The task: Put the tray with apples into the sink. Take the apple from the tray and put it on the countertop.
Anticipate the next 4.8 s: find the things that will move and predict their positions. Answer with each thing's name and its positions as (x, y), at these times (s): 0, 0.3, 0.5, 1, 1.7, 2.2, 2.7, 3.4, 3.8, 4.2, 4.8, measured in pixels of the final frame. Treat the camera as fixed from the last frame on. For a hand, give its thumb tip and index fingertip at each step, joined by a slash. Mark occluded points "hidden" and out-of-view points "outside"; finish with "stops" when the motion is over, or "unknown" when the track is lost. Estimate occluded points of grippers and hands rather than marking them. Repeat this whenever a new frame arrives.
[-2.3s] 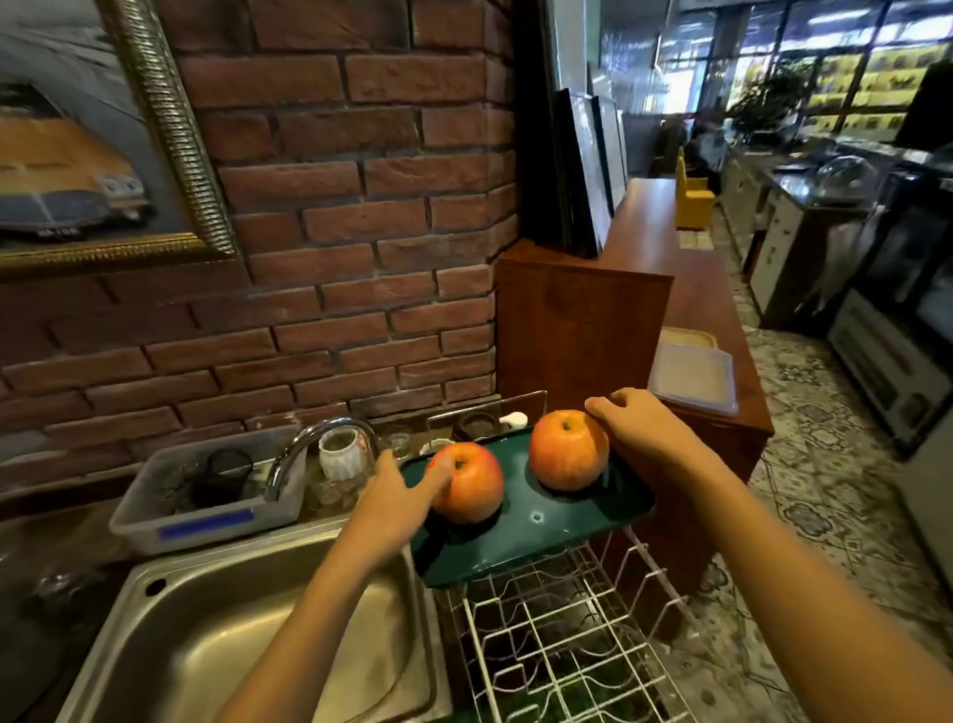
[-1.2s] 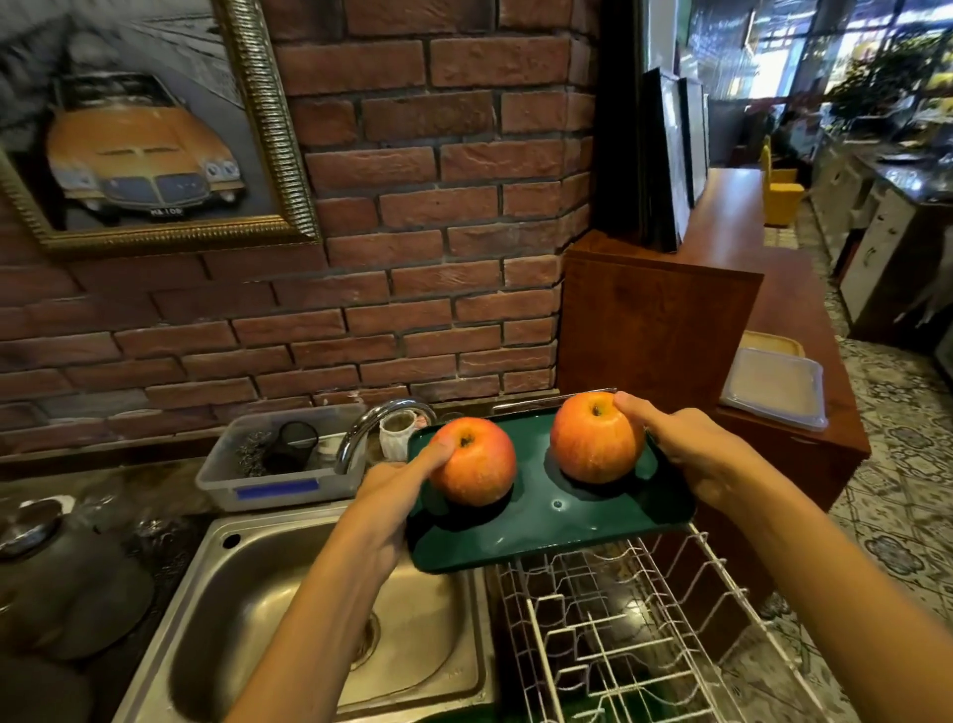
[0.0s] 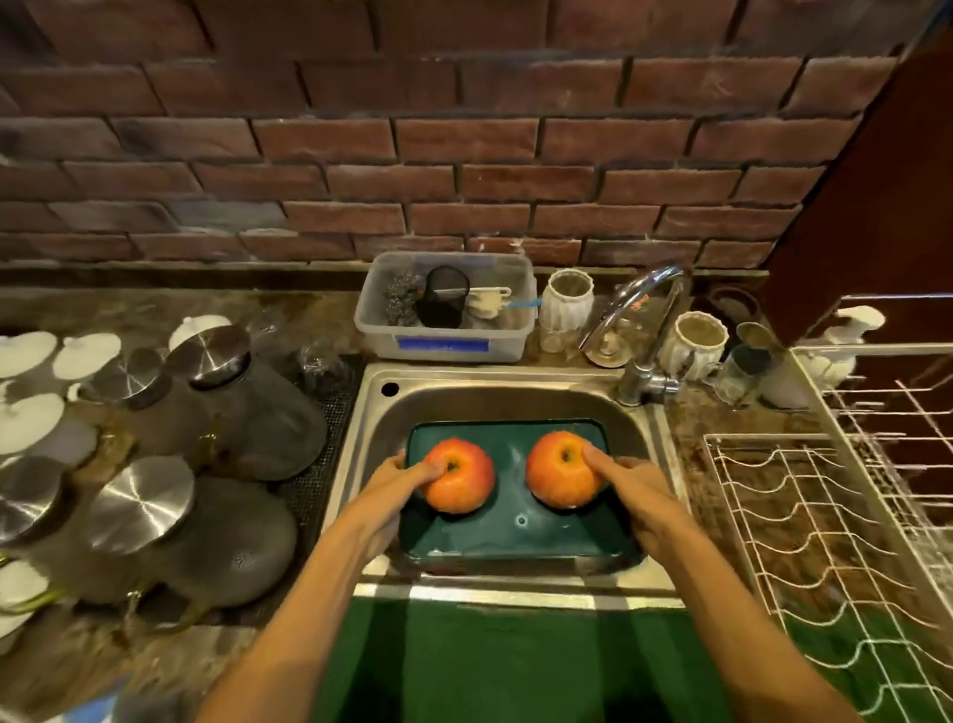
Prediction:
red apple: (457, 476) (461, 475) (469, 477) (470, 483) (468, 487) (474, 481) (447, 477) (330, 599) (320, 615) stops
orange-red apple: (564, 470) (548, 463) (550, 475) (544, 481) stops
left hand: (448, 464)/(425, 457) (450, 473)/(436, 457) (457, 475)/(445, 461) (466, 480)/(455, 464) (460, 475)/(436, 459) (495, 498)/(466, 458) (470, 488)/(434, 449) (361, 605)/(296, 574) (403, 552)/(347, 504) (546, 491)/(508, 439) (567, 503)/(538, 449)
right hand: (579, 448)/(590, 466) (561, 446)/(574, 458) (562, 458)/(578, 469) (553, 466)/(560, 477) (599, 518)/(616, 487) (631, 590)/(671, 564) (632, 590)/(670, 565) (630, 595)/(675, 568) (628, 595)/(666, 561) (631, 582)/(669, 565) (636, 579)/(670, 570)

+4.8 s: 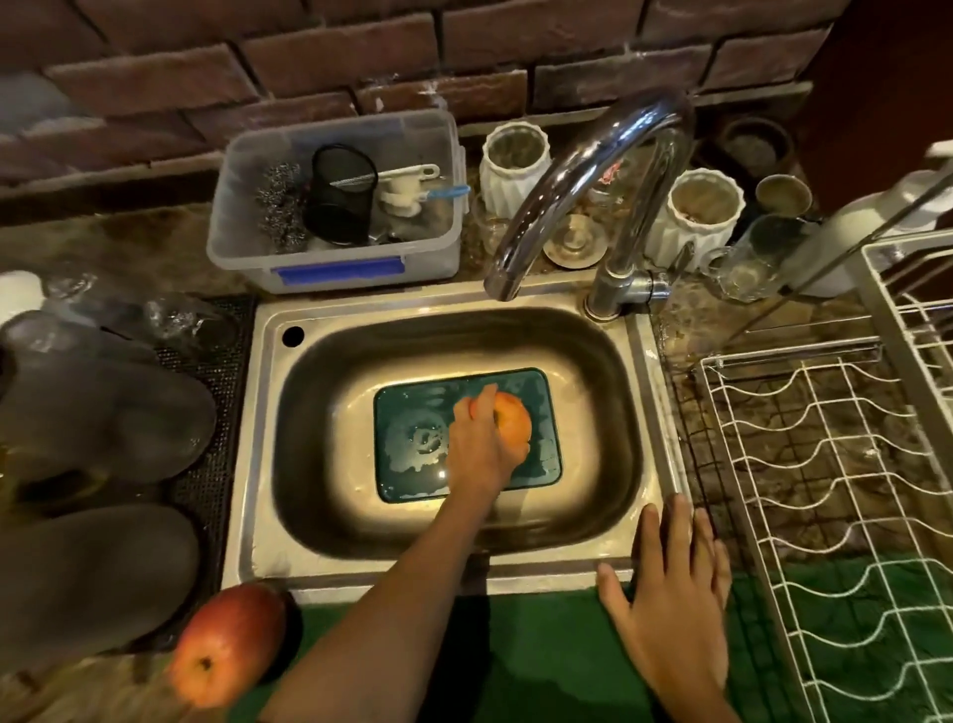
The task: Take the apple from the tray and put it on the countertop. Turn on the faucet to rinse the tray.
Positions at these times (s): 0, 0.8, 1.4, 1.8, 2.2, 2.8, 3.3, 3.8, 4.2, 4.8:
dark green rectangular tray: (466, 435) (466, 435) (466, 435) (466, 435) (466, 435) (466, 435) (466, 435) (466, 435) (467, 436) (458, 460)
orange-red apple: (502, 422) outside outside outside stops
left hand: (530, 450)/(492, 386) outside outside (372, 573)/(339, 521) (431, 512)/(409, 469) (427, 510)/(404, 469) (427, 511)/(403, 470) (407, 490)/(385, 462) (395, 455)/(379, 437) (376, 445)/(366, 454)
right hand: (608, 555)/(653, 521) (599, 574)/(652, 559) (585, 586)/(641, 529) (601, 558)/(647, 508) (607, 561)/(648, 513) (680, 233)/(682, 259) (709, 240)/(703, 262) (589, 371)/(577, 372) (551, 403)/(540, 421) (543, 405)/(528, 434)

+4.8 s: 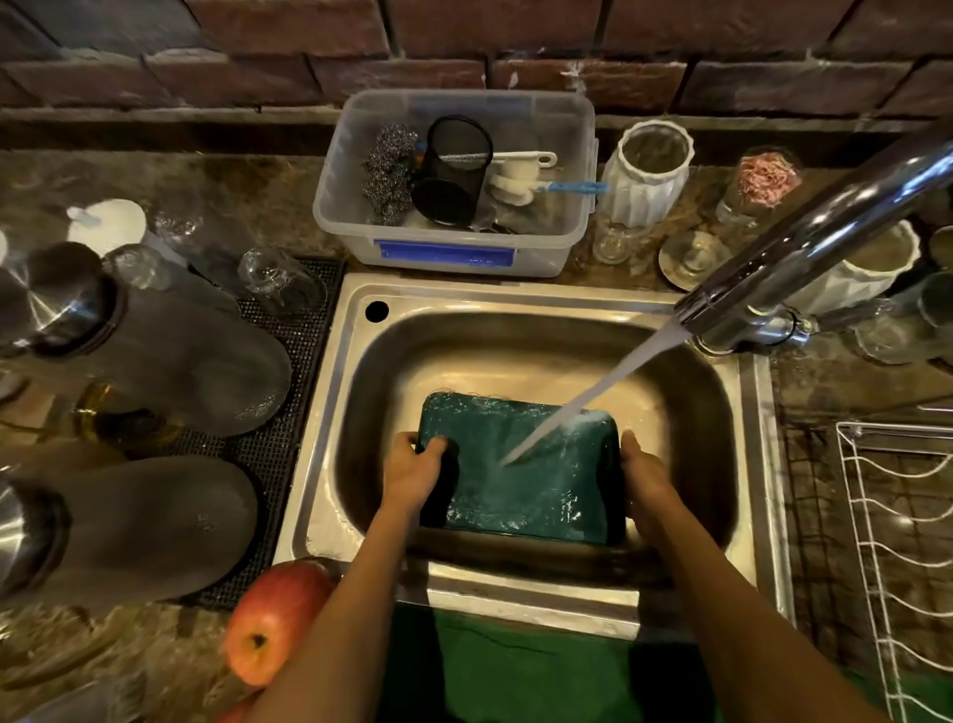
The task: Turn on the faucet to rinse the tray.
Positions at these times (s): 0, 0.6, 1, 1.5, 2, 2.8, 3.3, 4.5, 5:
dark green rectangular tray: (518, 468) (535, 450) (541, 449) (527, 430) (528, 438) (536, 427) (537, 437) (538, 429) (530, 442)
left hand: (440, 437)/(427, 443) (445, 437)/(445, 443) (450, 432)/(452, 440) (448, 399)/(446, 383) (440, 425)/(438, 420) (451, 412)/(438, 386) (451, 411)/(450, 411) (459, 390)/(460, 387) (457, 423)/(455, 416)
right hand: (624, 430)/(597, 456) (638, 399)/(615, 408) (643, 398)/(623, 410) (629, 429)/(613, 432) (629, 402)/(608, 410) (647, 409)/(627, 407) (633, 414)/(620, 422) (627, 432)/(628, 420) (607, 440)/(600, 426)

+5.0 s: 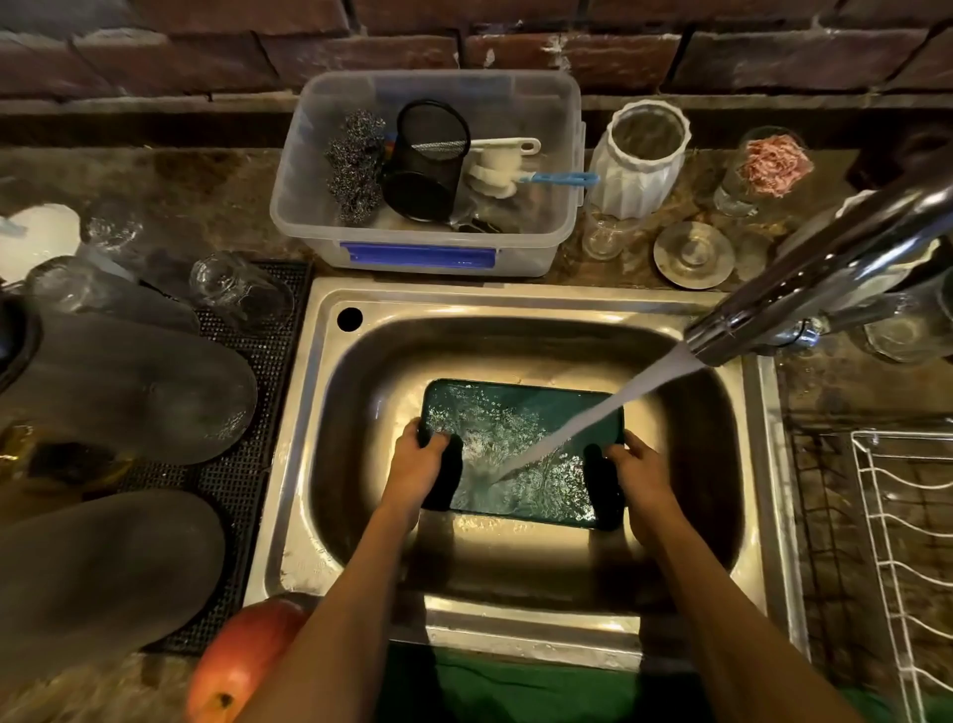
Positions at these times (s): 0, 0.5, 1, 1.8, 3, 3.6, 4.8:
chrome faucet handle: (831, 325) (831, 325) (831, 325) (831, 325) (821, 329) (805, 334) (805, 334)
left hand: (443, 435)/(441, 426) (440, 443)/(440, 432) (434, 490)/(421, 462) (506, 602)/(484, 534) (502, 600)/(484, 523) (500, 570)/(474, 498) (421, 439)/(431, 443)
right hand: (603, 448)/(594, 433) (603, 449)/(601, 437) (630, 465)/(638, 452) (762, 391)/(756, 395) (884, 294)/(848, 305) (735, 388)/(726, 368) (618, 455)/(607, 463)

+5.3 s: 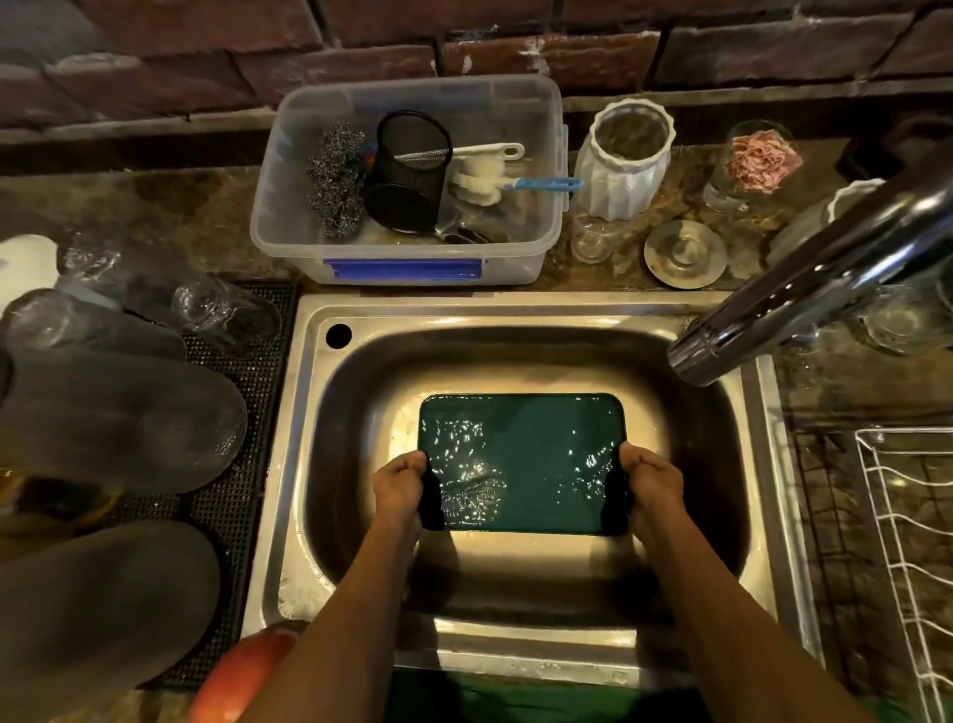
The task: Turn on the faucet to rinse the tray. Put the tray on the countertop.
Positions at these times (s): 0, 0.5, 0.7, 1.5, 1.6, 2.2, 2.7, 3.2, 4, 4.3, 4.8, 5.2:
dark green rectangular tray: (521, 464) (522, 448) (525, 441) (530, 437) (529, 438) (544, 448) (542, 464) (546, 606) outside outside outside outside
left hand: (424, 463)/(431, 460) (422, 464)/(428, 452) (417, 453)/(426, 440) (380, 471)/(391, 444) (375, 477)/(384, 448) (348, 503)/(354, 450) (315, 530)/(325, 469) (366, 626)/(379, 606) outside outside outside outside
right hand: (614, 454)/(611, 452) (626, 430)/(619, 426) (639, 425)/(629, 419) (700, 430)/(682, 411) (713, 447)/(692, 420) (832, 495)/(787, 440) (885, 535)/(862, 497) (740, 622)/(715, 618) outside outside outside outside

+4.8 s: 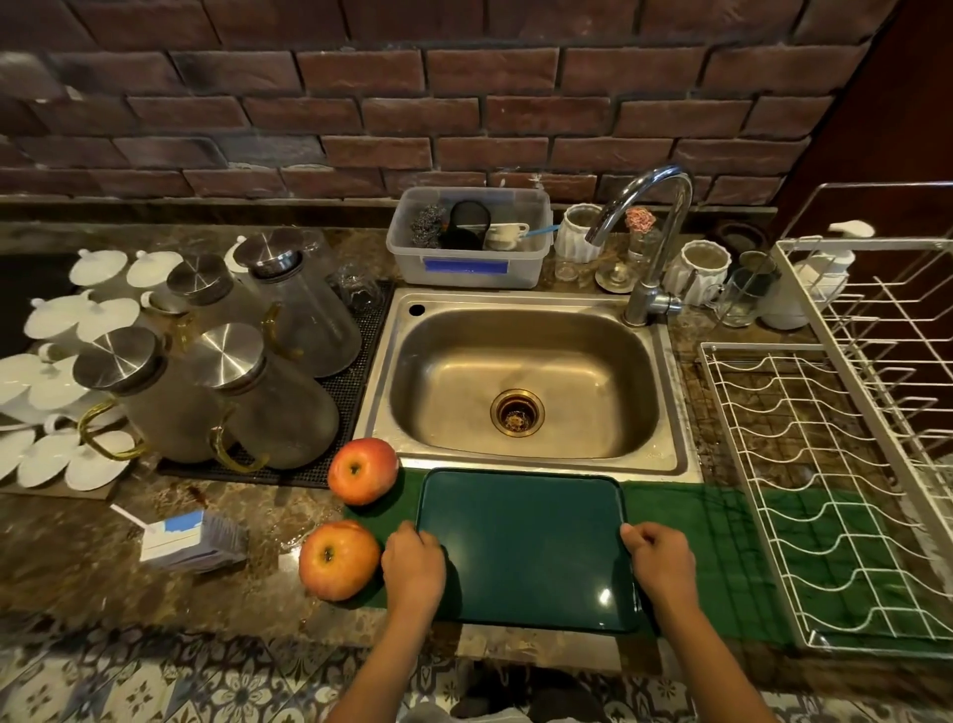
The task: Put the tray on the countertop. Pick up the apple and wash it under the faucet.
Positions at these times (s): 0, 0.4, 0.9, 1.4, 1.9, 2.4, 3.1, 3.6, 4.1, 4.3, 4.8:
orange-red apple: (340, 559) (340, 559) (347, 554) (343, 554) (400, 416) (541, 345) (544, 339) (546, 334) (553, 330) (545, 343) (539, 351)
chrome faucet handle: (675, 304) (675, 304) (675, 304) (675, 304) (675, 304) (675, 304) (675, 294) (671, 298) (683, 278) stops
left hand: (419, 533)/(421, 537) (374, 514)/(362, 492) (386, 566)/(303, 530) (385, 563)/(310, 527) (449, 426)/(374, 375) (582, 353)/(529, 303) (582, 343)/(534, 300) (582, 337)/(534, 295) (593, 323)/(544, 291) (565, 305)/(540, 312) (541, 310)/(547, 309)
right hand: (625, 527)/(627, 559) (625, 525)/(619, 548) (643, 487)/(659, 457) (638, 484)/(654, 456) (641, 481)/(653, 454) (638, 490)/(652, 464) (671, 280)/(675, 297) (696, 268)/(693, 295) (676, 288)/(662, 302) (572, 303)/(559, 305) (552, 304)/(544, 314)

